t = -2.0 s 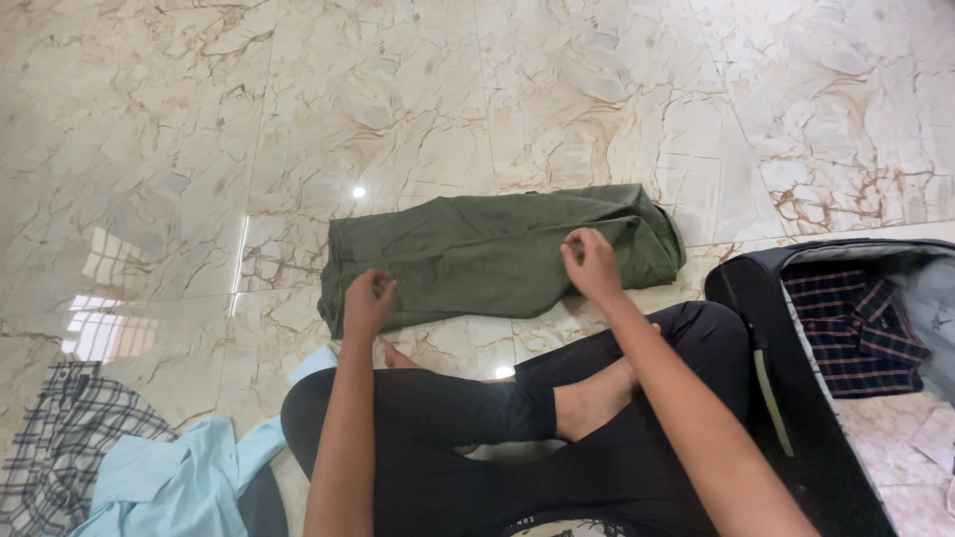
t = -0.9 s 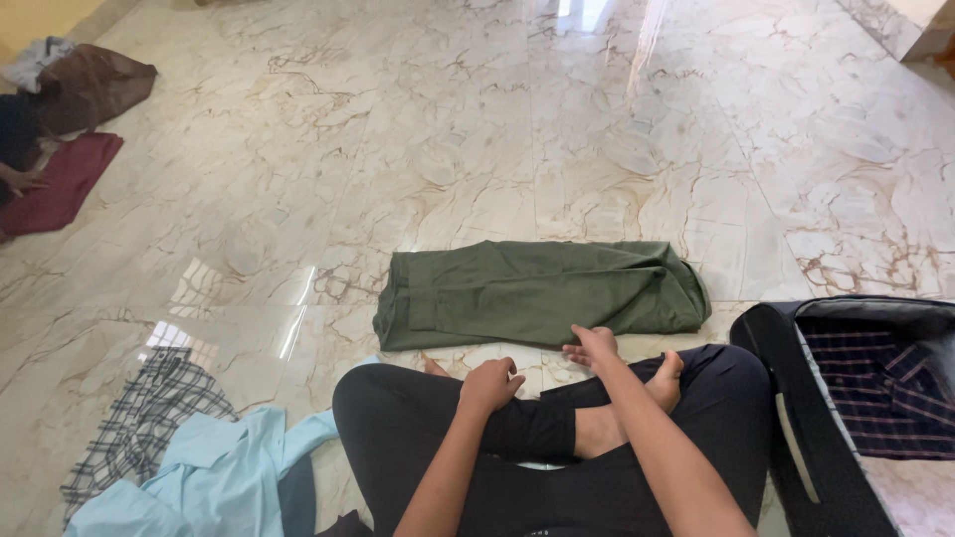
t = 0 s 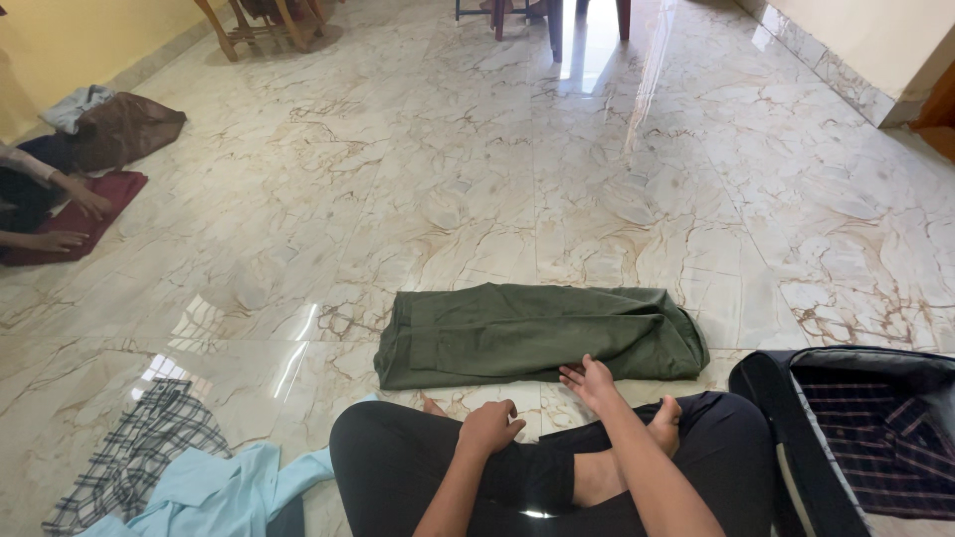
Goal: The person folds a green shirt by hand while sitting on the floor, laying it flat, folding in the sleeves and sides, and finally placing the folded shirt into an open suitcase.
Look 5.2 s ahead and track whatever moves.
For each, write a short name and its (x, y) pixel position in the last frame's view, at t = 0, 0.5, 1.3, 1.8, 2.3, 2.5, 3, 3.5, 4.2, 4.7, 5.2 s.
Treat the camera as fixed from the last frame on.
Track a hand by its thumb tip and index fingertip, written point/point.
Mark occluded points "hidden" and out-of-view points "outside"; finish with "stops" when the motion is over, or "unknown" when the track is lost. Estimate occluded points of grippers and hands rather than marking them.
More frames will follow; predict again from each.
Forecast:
olive green shirt: (540, 334) (540, 334) (540, 334) (541, 334) (519, 289) (510, 278) (508, 273) (511, 290) (511, 311) (513, 313) (522, 318)
left hand: (523, 423)/(511, 416) (521, 422)/(509, 414) (501, 394)/(491, 385) (447, 356)/(428, 325) (485, 365)/(460, 355) (472, 344)/(451, 347) (460, 358)/(443, 356) (477, 376)/(465, 377) (495, 391)/(483, 388) (495, 382)/(486, 377) (500, 387)/(494, 378)
right hand: (582, 347)/(570, 351) (577, 354)/(576, 362) (590, 369)/(632, 385) (602, 359)/(635, 355) (578, 261)/(592, 237) (556, 243)/(555, 216) (561, 279)/(568, 272) (545, 354)/(562, 354) (555, 378)/(571, 369) (562, 373)/(571, 367) (575, 377)/(572, 376)

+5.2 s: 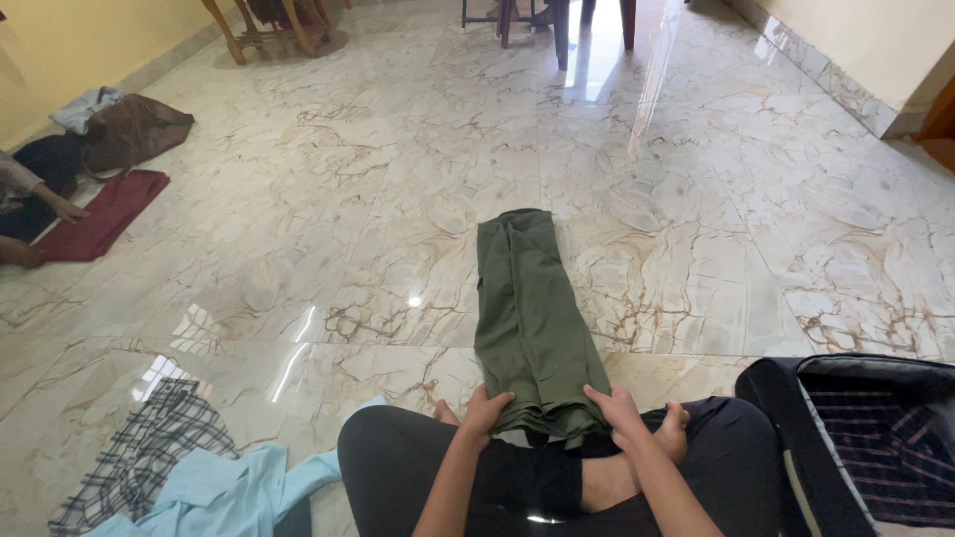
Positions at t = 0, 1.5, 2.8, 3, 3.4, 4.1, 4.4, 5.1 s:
left hand: (510, 395)/(504, 386) (525, 406)/(517, 398) (559, 439)/(545, 434) (568, 443)/(549, 435) (574, 443)/(548, 438) (568, 449)/(545, 445) (569, 458)/(550, 453) (572, 462)/(550, 458)
right hand: (585, 387)/(582, 386) (557, 431)/(556, 422) (560, 430)/(565, 434) (563, 429)/(568, 432) (552, 437)/(562, 438) (561, 440)/(563, 441) (561, 443)/(567, 450) (562, 450)/(567, 455)

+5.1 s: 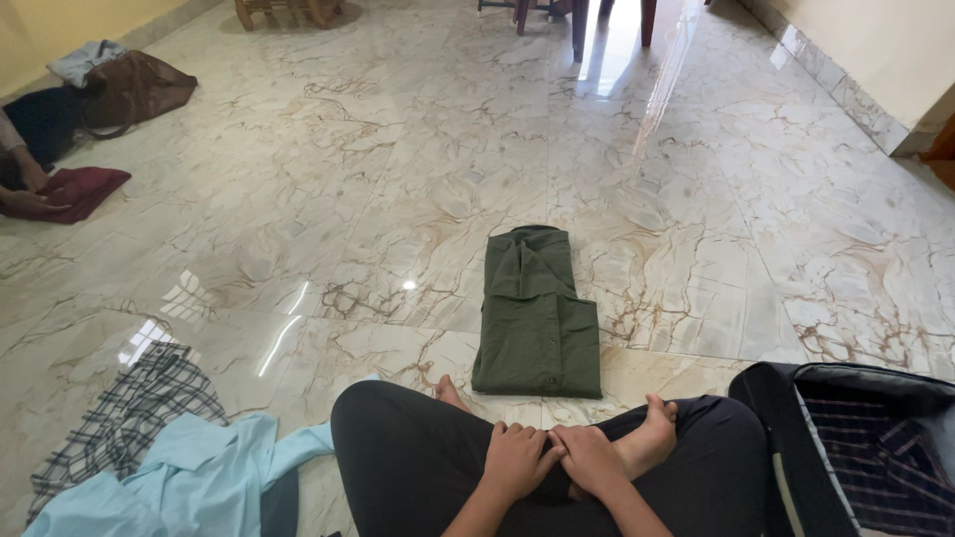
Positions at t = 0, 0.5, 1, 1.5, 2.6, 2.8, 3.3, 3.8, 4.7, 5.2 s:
olive green shirt: (537, 315) (537, 315) (544, 323) (541, 342) (541, 336) (541, 334) (540, 333) (542, 335) (544, 361) (543, 356)
left hand: (563, 449)/(541, 445) (552, 406)/(534, 390) (504, 377)/(484, 360) (502, 370)/(487, 361) (534, 392)/(524, 357) (533, 388)/(522, 356) (523, 377)/(499, 348) (513, 374)/(482, 347) (504, 345)/(487, 355) (505, 357)/(482, 350)
right hand: (554, 438)/(558, 443) (557, 403)/(559, 379) (583, 379)/(599, 366) (579, 361)/(594, 359) (533, 382)/(538, 357) (536, 377)/(541, 352) (556, 368)/(580, 347) (569, 383)/(595, 371) (586, 347)/(597, 350) (582, 352)/(590, 350)

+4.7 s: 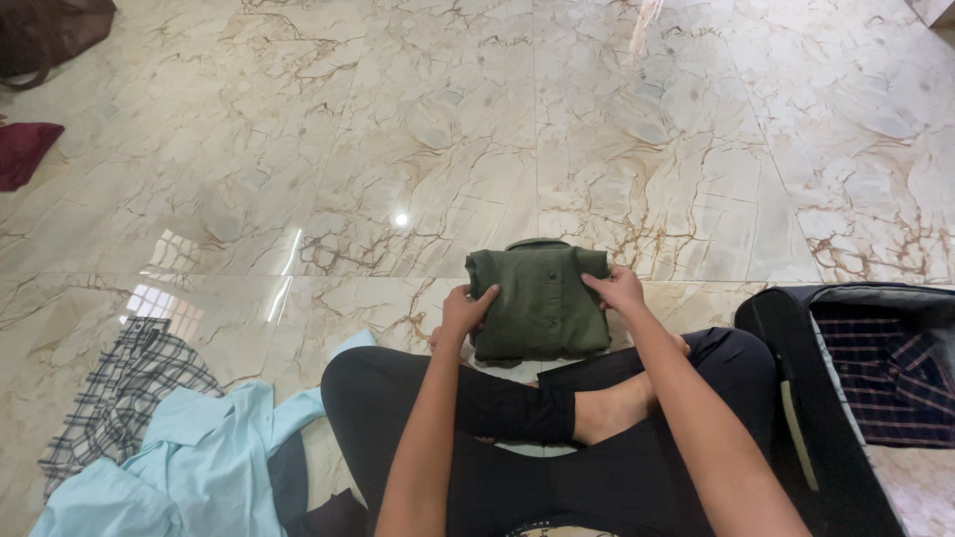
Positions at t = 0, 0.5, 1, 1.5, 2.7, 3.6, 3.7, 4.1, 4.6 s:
left hand: (495, 286)/(479, 295) (498, 295)/(474, 289) (503, 304)/(477, 299) (535, 312)/(525, 278) (532, 298)/(506, 264) (528, 302)/(511, 273) (523, 306)/(505, 278) (519, 336)/(500, 299) (497, 308)/(481, 293)
right hand: (584, 278)/(595, 279) (580, 282)/(588, 278) (568, 296)/(597, 279) (559, 289)/(573, 263) (535, 295)/(548, 263) (545, 296)/(555, 267) (555, 297)/(565, 271) (519, 352)/(524, 313) (541, 353)/(526, 316)

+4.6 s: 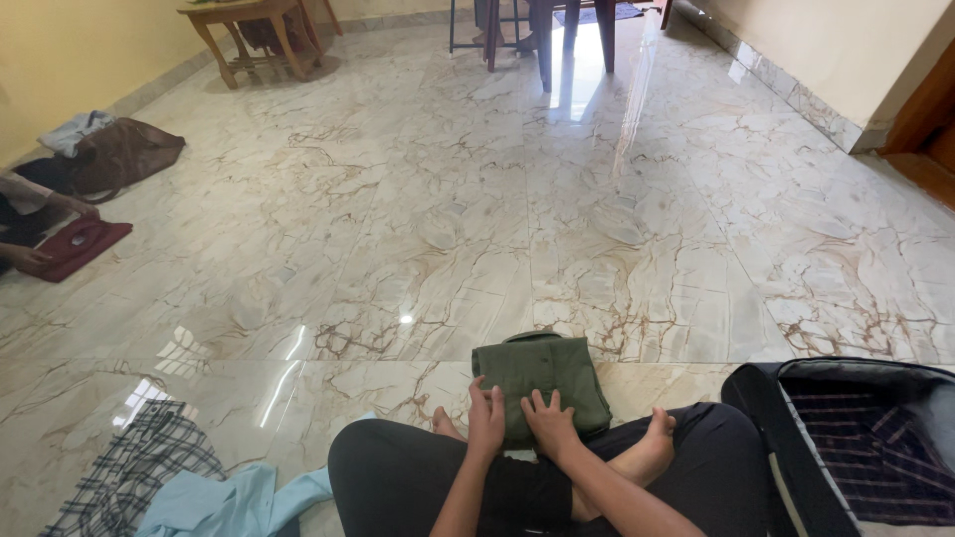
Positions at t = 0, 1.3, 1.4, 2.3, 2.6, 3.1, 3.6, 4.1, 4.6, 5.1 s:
left hand: (498, 388)/(484, 375) (497, 397)/(479, 392) (498, 398)/(479, 393) (499, 401)/(486, 399) (496, 401)/(485, 397) (503, 394)/(492, 398) (495, 378)/(495, 378) (486, 368)/(492, 372) (481, 370)/(488, 378) (489, 379)/(483, 395)
right hand: (542, 439)/(526, 400) (559, 437)/(551, 433) (568, 411)/(565, 406) (580, 369)/(593, 357) stops

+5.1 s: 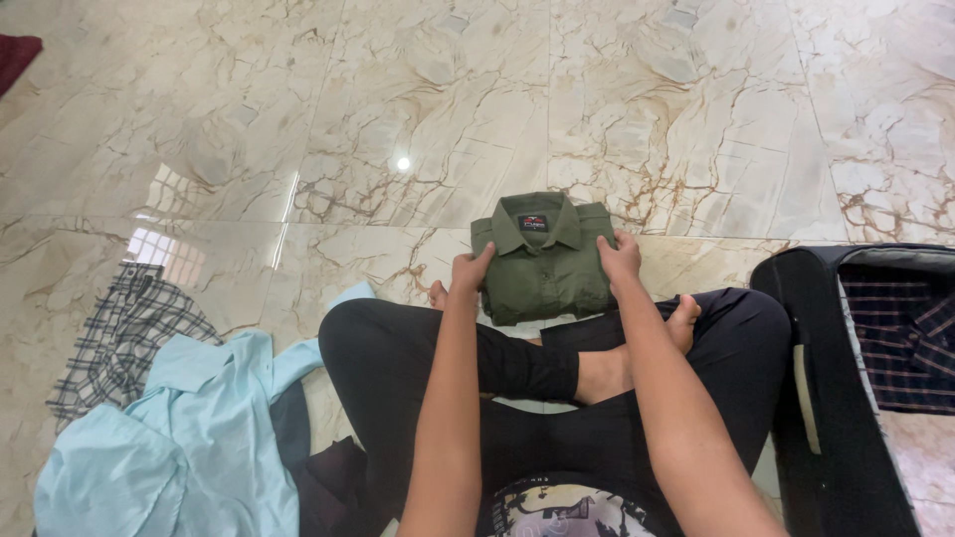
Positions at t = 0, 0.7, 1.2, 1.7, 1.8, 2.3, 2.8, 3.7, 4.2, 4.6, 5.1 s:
left hand: (491, 244)/(485, 260) (501, 288)/(481, 288) (491, 265)/(475, 261) (489, 271)/(482, 269) (489, 269)/(478, 265) (501, 260)/(480, 253) (493, 240)/(476, 233) (547, 262)/(516, 226) (530, 293)/(505, 265) (510, 276)/(476, 271) (515, 276)/(499, 250)
right hand: (598, 236)/(612, 228) (590, 245)/(605, 238) (592, 239)/(605, 230) (598, 239)/(609, 222) (596, 238)/(610, 226) (589, 241)/(601, 232) (594, 218)/(608, 210) (550, 261)/(563, 232) (573, 262)/(608, 233) (579, 271)/(620, 269) (594, 269)/(608, 244)

